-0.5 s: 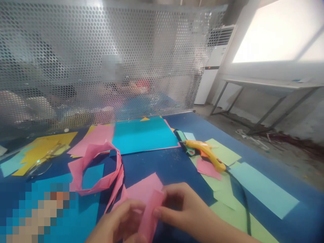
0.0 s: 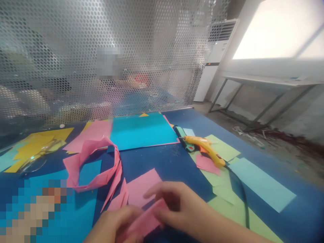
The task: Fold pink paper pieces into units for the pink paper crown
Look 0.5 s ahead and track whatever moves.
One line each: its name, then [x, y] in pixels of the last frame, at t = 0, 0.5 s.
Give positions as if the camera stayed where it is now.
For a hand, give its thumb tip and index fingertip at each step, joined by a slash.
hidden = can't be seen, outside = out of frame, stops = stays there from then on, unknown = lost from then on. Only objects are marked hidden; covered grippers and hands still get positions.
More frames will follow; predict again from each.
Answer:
right hand: [159, 212]/[144, 201] [156, 217]/[150, 220]

